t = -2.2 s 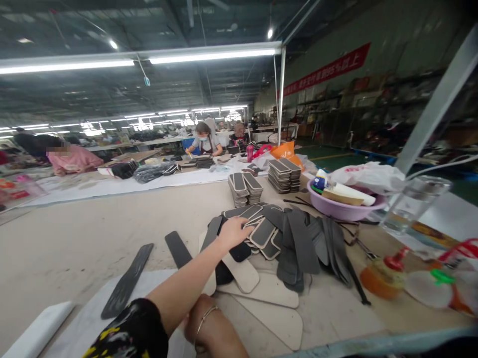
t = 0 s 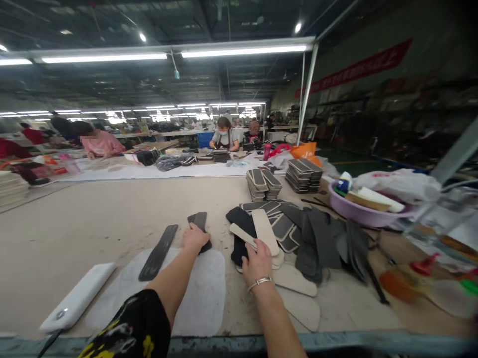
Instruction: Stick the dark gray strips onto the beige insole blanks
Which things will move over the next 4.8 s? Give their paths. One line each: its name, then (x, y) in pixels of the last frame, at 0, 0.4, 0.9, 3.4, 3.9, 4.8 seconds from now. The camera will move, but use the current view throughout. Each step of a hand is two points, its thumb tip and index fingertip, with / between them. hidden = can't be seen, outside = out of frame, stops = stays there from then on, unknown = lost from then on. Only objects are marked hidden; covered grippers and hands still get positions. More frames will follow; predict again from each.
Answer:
glue-streaked dark gray strip: (159, 253) (159, 253) (159, 253) (159, 253) (159, 253) (204, 300)
amber glue bottle with red nozzle: (407, 281) (407, 281) (407, 281) hidden hidden (311, 353)
plain dark gray strip: (199, 229) (203, 222) (250, 227) (314, 237) stops
beige insole blank: (252, 243) (254, 242) (264, 252) (252, 242) stops
left hand: (209, 234)/(193, 225) (211, 230)/(203, 220) (255, 228)/(248, 215) (237, 320)/(238, 320) (183, 270)/(184, 263) (171, 299)/(180, 289)
right hand: (248, 258)/(247, 245) (255, 260)/(254, 247) (273, 247)/(284, 239) unknown

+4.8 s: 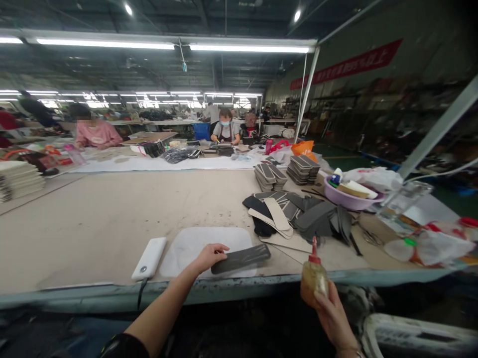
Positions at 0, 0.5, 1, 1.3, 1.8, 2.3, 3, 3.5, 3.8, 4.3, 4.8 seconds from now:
amber glue bottle with red nozzle: (314, 280) (296, 289) (264, 284) (262, 283) (262, 276) (252, 273) (237, 273) (255, 268) (270, 264) (264, 266) (238, 275)
left hand: (225, 255)/(227, 250) (210, 274)/(214, 270) stops
right hand: (317, 291)/(318, 275) (299, 297)/(305, 282) (265, 285)/(269, 276) (257, 287)/(267, 273) (257, 284)/(266, 268) (246, 279)/(255, 263) (235, 275)/(238, 262) (252, 270)/(257, 259) (264, 266)/(273, 256) (258, 269)/(268, 257) (235, 277)/(240, 264)

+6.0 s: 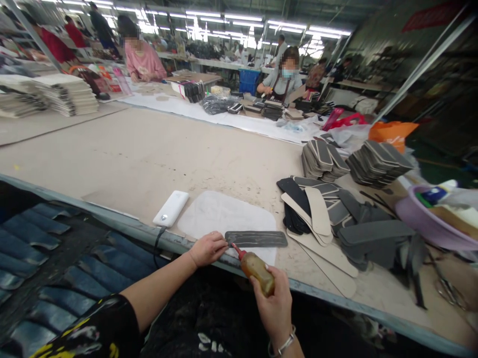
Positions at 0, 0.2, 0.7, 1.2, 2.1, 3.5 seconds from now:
amber glue bottle with red nozzle: (257, 272) (264, 272) (309, 275) (314, 277) (308, 277) (284, 271)
right hand: (257, 279)/(267, 268) (265, 279)/(276, 268) (304, 278)/(322, 275) (305, 281)/(327, 279) (306, 284)/(330, 281) (283, 278)/(296, 269)

